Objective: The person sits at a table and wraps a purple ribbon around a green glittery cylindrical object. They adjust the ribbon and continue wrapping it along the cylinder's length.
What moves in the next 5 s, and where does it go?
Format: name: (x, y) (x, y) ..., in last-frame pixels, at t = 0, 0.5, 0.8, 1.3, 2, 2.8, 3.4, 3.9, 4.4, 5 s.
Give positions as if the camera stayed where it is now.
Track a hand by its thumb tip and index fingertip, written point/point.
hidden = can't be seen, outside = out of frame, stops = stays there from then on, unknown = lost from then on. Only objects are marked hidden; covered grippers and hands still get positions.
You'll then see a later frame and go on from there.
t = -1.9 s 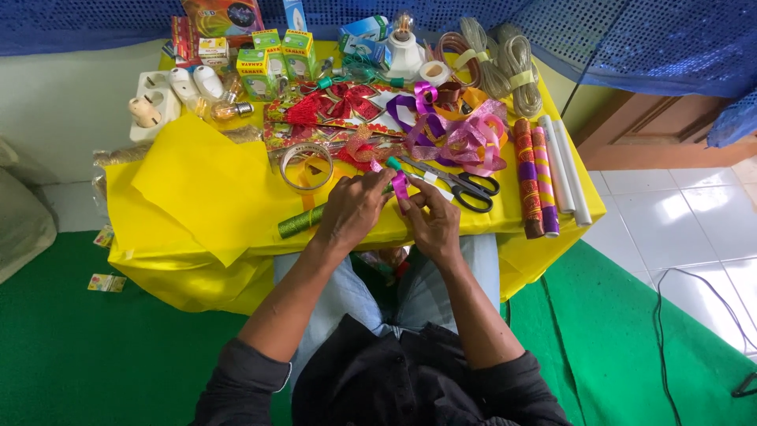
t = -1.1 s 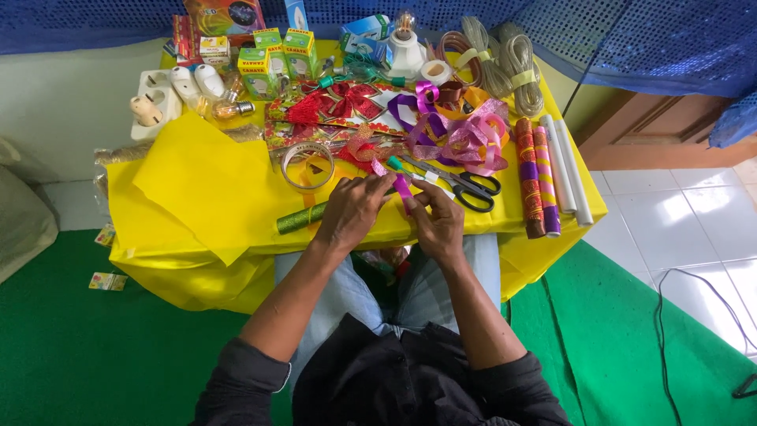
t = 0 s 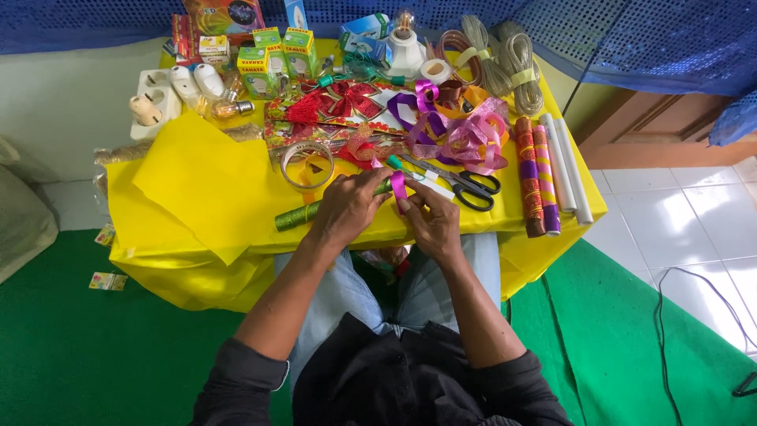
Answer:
green glittery tube: (310, 213) (311, 213) (310, 212) (310, 213) (309, 214) (377, 201) (379, 194) (384, 192) (330, 195) (332, 193)
left hand: (386, 195)/(394, 172) (387, 197)/(394, 174) (387, 195)/(392, 172) (388, 195)/(392, 173) (389, 197)/(395, 174) (393, 203)/(396, 195) (395, 202)/(395, 196) (398, 198)/(397, 195) (393, 196)/(407, 177) (396, 193)/(406, 178)
right hand: (405, 201)/(405, 181) (405, 202)/(403, 178) (408, 199)/(405, 178) (403, 201)/(405, 187) (404, 202)/(403, 200) (412, 199)/(408, 200) (411, 196)/(410, 196) (410, 195)/(408, 196) (414, 185)/(412, 190) (424, 179)/(414, 191)

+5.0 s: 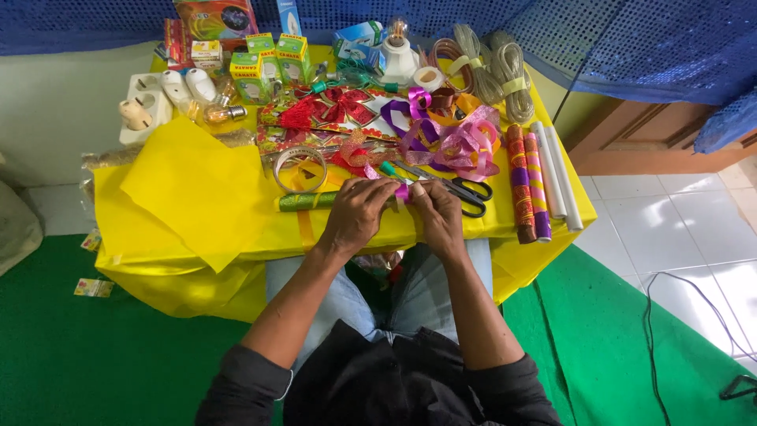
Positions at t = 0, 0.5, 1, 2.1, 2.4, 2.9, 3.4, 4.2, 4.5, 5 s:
right hand: (418, 187)/(408, 199) (407, 198)/(402, 193) (406, 199)/(404, 195) (379, 304)/(357, 308) (406, 183)/(405, 179) (391, 201)/(390, 186) (401, 197)/(392, 195) (402, 197)/(393, 193) (395, 201)/(394, 191) (406, 190)/(400, 187)

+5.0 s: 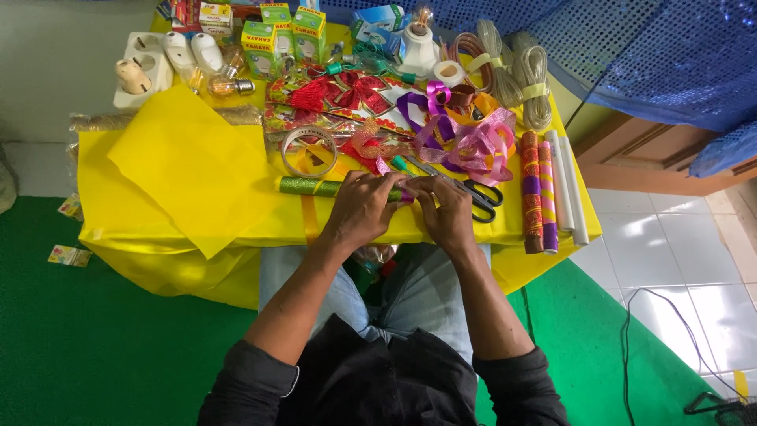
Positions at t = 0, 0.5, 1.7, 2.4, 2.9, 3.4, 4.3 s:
green glittery tube: (332, 189) (334, 189) (333, 188) (383, 132) (397, 160) (398, 177) (392, 171)
short magenta ribbon piece: (406, 196) hidden (409, 196) (411, 115) (384, 110) (377, 127) (368, 131)
left hand: (402, 203)/(404, 177) (401, 203)/(407, 184) (398, 202)/(409, 183) (413, 136)/(401, 105) (362, 141)/(376, 110) (382, 134)/(371, 130) (373, 147)/(362, 118)
right hand: (416, 187)/(410, 184) (408, 202)/(401, 201) (416, 206)/(411, 193) (402, 180)/(406, 153) (400, 180)/(389, 152) (405, 192)/(387, 176) (403, 194)/(384, 178)

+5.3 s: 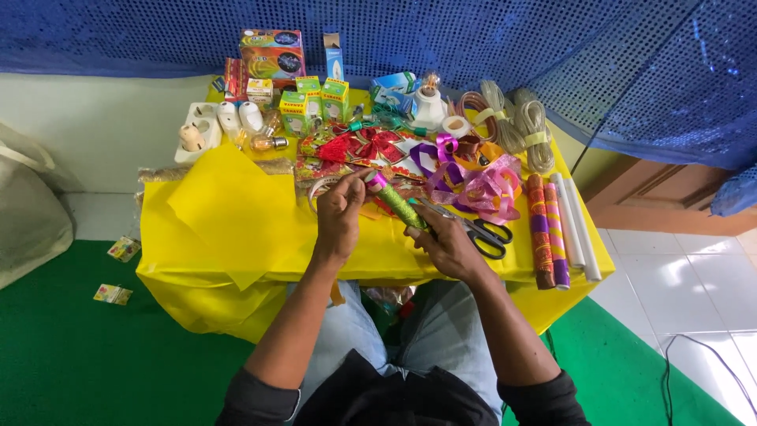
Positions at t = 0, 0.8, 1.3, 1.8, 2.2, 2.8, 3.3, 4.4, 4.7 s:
green glittery tube: (405, 209) (394, 211) (370, 203) (365, 203) (334, 200) (366, 204) (379, 202) (371, 201) (371, 201)
short magenta ribbon piece: (376, 182) (365, 188) (309, 174) (304, 181) (275, 168) (349, 146) (375, 143) (360, 143) (359, 144)
left hand: (361, 181)/(371, 170) (394, 217)/(385, 196) (343, 189)/(339, 179) (357, 202)/(351, 187) (373, 217)/(355, 196) (385, 239)/(373, 208) (387, 236)/(380, 203) (380, 234)/(371, 203) (380, 234)/(371, 203)
right hand: (408, 230)/(405, 206) (399, 233)/(398, 198) (442, 230)/(435, 206) (425, 229)/(427, 213) (398, 238)/(403, 218) (400, 241)/(396, 231) (402, 241)/(395, 232) (417, 182)/(411, 174) (417, 184)/(415, 167)

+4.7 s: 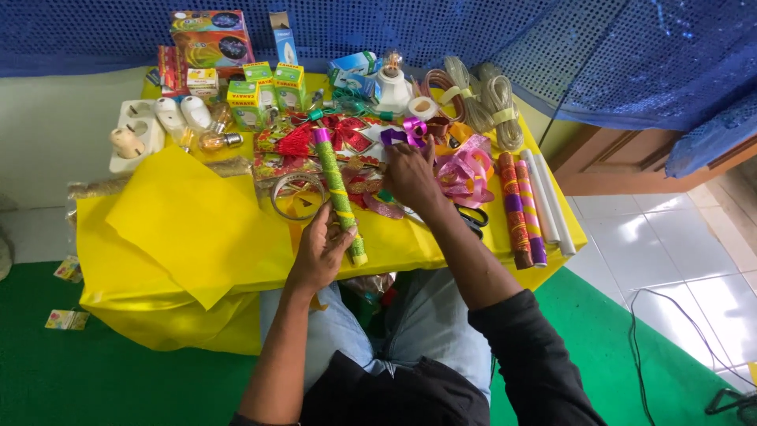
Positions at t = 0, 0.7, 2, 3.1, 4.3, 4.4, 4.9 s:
green glittery tube: (339, 196) (340, 193) (324, 194) (308, 194) (326, 198) stops
short magenta ribbon piece: (321, 136) (324, 133) (319, 136) (290, 134) (320, 138) (323, 139) (314, 137)
long purple ribbon: (402, 137) (367, 111) (352, 179) stops
left hand: (352, 231)/(340, 198) (356, 226)/(344, 194) (336, 224)/(331, 206) (335, 211)/(320, 203) (344, 224)/(336, 210) (346, 224)/(337, 210) (344, 219)/(334, 205)
right hand: (386, 172)/(383, 154) (389, 94)/(370, 90) (366, 211)/(367, 210) (390, 205)/(386, 187) (364, 227)/(364, 201) (366, 223)/(373, 189) (374, 210)/(380, 214)

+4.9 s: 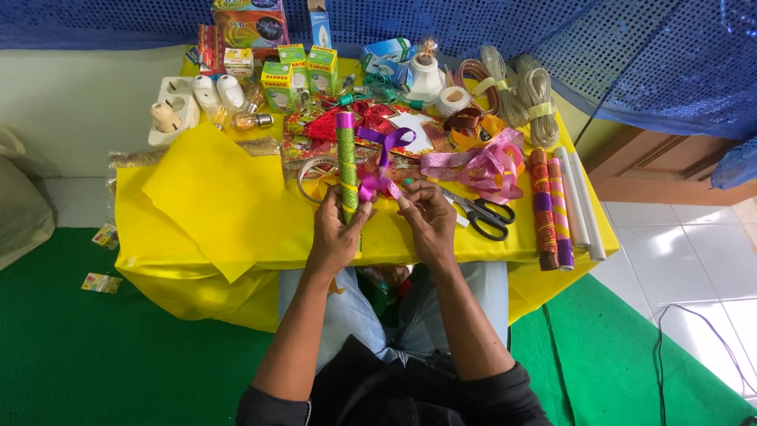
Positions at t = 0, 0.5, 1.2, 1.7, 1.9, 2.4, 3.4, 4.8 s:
green glittery tube: (349, 181) (368, 190) (357, 186) (344, 182) (344, 181) (323, 186) (343, 172) (331, 175)
short magenta ribbon piece: (345, 121) (377, 131) (357, 124) (336, 121) (332, 121) (291, 128) (313, 112) (277, 127)
left hand: (369, 205)/(360, 191) (381, 216)/(375, 202) (369, 210)/(364, 197) (365, 206)/(354, 190) (365, 204)/(353, 188) (341, 190)/(337, 182) (365, 206)/(337, 169) (356, 200)/(340, 182)
right hand: (400, 198)/(406, 202) (386, 203)/(388, 197) (392, 206)/(390, 197) (387, 212)/(381, 211) (391, 211)/(384, 213) (379, 226)/(370, 227) (387, 219)/(384, 210) (379, 219)/(375, 214)

